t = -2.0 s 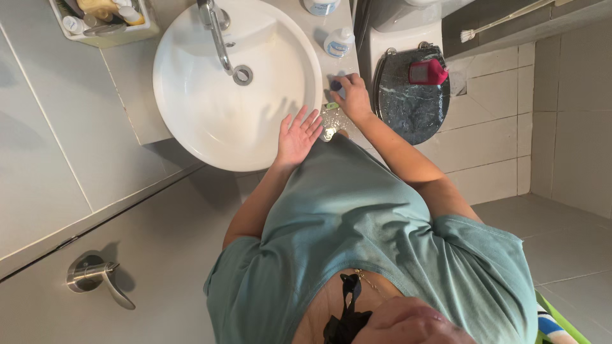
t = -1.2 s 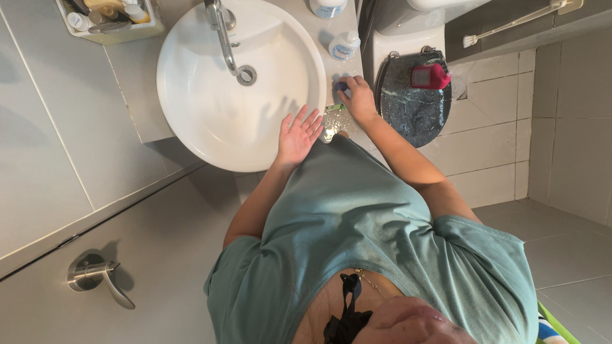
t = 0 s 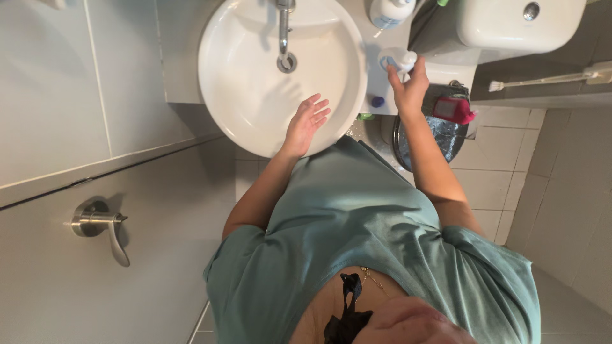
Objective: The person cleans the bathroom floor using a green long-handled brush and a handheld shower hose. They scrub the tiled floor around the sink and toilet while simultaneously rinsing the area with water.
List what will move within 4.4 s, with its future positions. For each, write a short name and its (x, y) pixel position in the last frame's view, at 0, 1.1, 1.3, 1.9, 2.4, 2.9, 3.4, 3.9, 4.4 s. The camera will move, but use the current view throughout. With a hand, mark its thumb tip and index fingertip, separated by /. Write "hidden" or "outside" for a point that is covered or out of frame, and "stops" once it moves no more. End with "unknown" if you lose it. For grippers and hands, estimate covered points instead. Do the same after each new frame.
white bottle with blue label: (396, 61) (172, 34) (167, 22) (159, 17) stops
green long-handled brush: (423, 29) (423, 29) (423, 29) (423, 29) (423, 29) (423, 29) (430, 21) (427, 60) (432, 96)
left hand: (309, 106)/(318, 98) (181, 38)/(158, 30) (172, 23)/(146, 17) (168, 43)/(129, 28) (275, 63)/(260, 45) (334, 89)/(327, 74) (323, 113)/(314, 102) (379, 98)/(378, 85) (420, 106)/(421, 97)
right hand: (389, 66)/(404, 56) (317, 110)/(319, 98) (329, 113)/(333, 102) (354, 123)/(358, 113) (408, 102)/(412, 95) (458, 27)/(454, 28) outside (423, 54)/(434, 47) (406, 112)/(412, 101)

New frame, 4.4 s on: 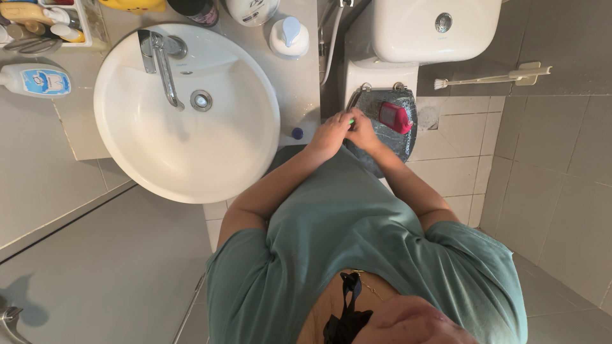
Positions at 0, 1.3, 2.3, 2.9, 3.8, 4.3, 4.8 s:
green long-handled brush: (351, 122) (323, 167) (280, 193) (281, 186) (330, 163) (329, 165) (320, 168)
handheld sprayer with white hose: (344, 3) (376, 25) (352, 236) (333, 249) (331, 264) (332, 258) (338, 246)
left hand: (348, 127)/(349, 116) (320, 175)/(326, 166) (275, 205)/(279, 199) (280, 197)/(279, 190) (339, 170)/(330, 170) (335, 175)/(338, 168) (324, 178)/(328, 173)
right hand: (340, 130)/(344, 119) (383, 4)/outside (403, 202)/(390, 203) (361, 195)/(355, 207) (335, 213)/(334, 224) (332, 208)/(333, 217) (339, 196)/(339, 206)

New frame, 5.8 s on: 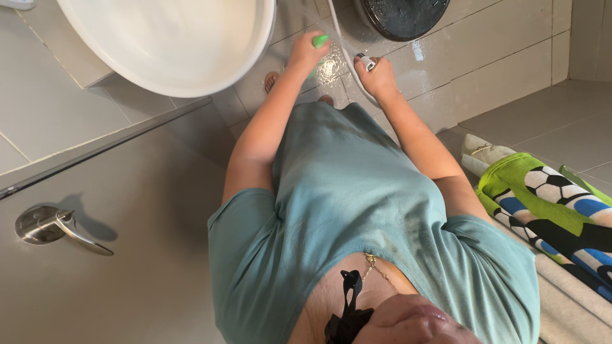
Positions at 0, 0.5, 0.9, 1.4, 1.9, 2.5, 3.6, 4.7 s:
green long-handled brush: (318, 41) (304, 41) (303, 42) (311, 56) (307, 48) (316, 32) (299, 43) (319, 85)
handheld sprayer with white hose: (367, 63) (368, 65) (373, 65) (370, 62) (378, 63) (351, 75) (359, 61) (398, 48)
left hand: (329, 42)/(325, 37) (300, 57)/(297, 55) (294, 77)/(289, 66) (295, 99)/(290, 86) (303, 77)/(307, 84) (332, 53)/(333, 59) (299, 81)/(291, 62) (319, 133)/(313, 119)
right hand: (357, 60)/(365, 70) (358, 63)/(368, 74) (362, 64)/(372, 73) (359, 61)/(370, 71) (367, 61)/(377, 68) (340, 74)/(352, 83) (350, 58)/(360, 69) (389, 54)/(404, 54)

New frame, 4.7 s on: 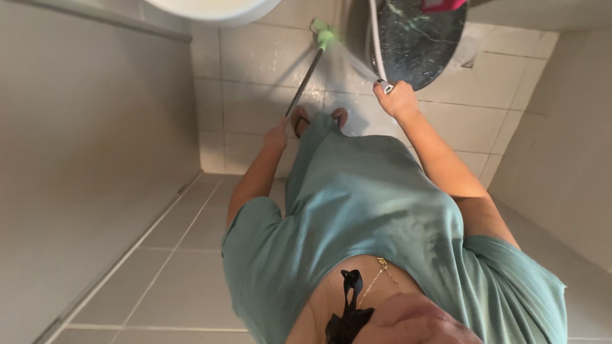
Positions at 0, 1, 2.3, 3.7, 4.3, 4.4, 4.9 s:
green long-handled brush: (304, 84) (269, 102) (223, 143) (212, 89) (217, 86) (220, 80) (260, 115)
handheld sprayer with white hose: (385, 86) (335, 81) (281, 108) (259, 73) (274, 85) (285, 87) (318, 90)
left hand: (282, 127)/(284, 111) (282, 140)/(273, 129) (240, 178)/(232, 171) (224, 136)/(214, 124) (225, 126)/(216, 114) (227, 115)/(219, 101) (256, 164)/(252, 150)
right hand: (376, 86)/(387, 94) (326, 88)/(340, 86) (274, 119)/(285, 101) (249, 76)/(268, 80) (264, 89)/(281, 90) (274, 91)/(291, 92) (308, 94)/(324, 95)

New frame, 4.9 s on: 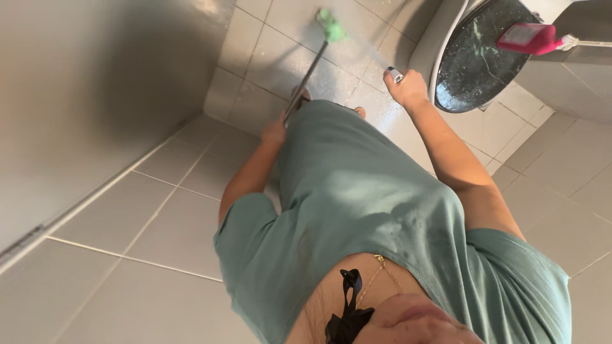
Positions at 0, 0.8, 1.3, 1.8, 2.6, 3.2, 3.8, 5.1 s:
green long-handled brush: (308, 76) (348, 46) (347, 49) (375, 55) (364, 72) (365, 72) (366, 79) (328, 56)
handheld sprayer with white hose: (395, 75) (449, 104) (455, 103) (462, 106) (456, 95) (454, 96) (447, 90) (406, 83)
left hand: (284, 125)/(284, 109) (337, 74)/(332, 69) (348, 87)/(337, 63) (365, 94)/(362, 68) (348, 116)/(349, 99) (346, 122)/(348, 104) (341, 125)/(343, 109) (303, 96)/(307, 76)
right hand: (386, 75)/(396, 82) (442, 99)/(445, 108) (447, 98)/(448, 110) (455, 99)/(454, 110) (448, 90)/(449, 102) (447, 91)/(449, 102) (442, 88)/(443, 94) (400, 77)/(403, 86)

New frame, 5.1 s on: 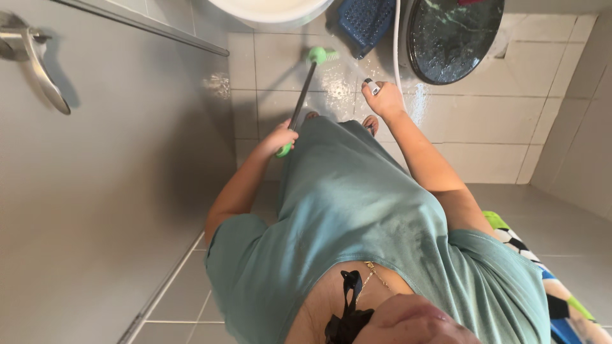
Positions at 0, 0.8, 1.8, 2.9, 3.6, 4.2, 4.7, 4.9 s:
green long-handled brush: (303, 96) (306, 61) (302, 56) (294, 53) (307, 77) (351, 102) (352, 82) (350, 81)
handheld sprayer with white hose: (373, 87) (377, 92) (398, 73) (388, 48) (416, 68) (425, 61) (432, 58) (430, 59)
left hand: (296, 136)/(295, 118) (298, 102)/(294, 85) (303, 102)/(292, 90) (297, 59)/(291, 48) (300, 130)/(292, 115) (331, 143)/(329, 136) (341, 123)/(340, 121) (339, 122)/(338, 119)
right hand: (363, 86)/(373, 90) (368, 90)/(376, 97) (389, 72)/(397, 77) (379, 42)/(385, 51) (406, 66)/(414, 72) (416, 60)/(425, 67) (422, 57)/(430, 63) (421, 58)/(429, 64)

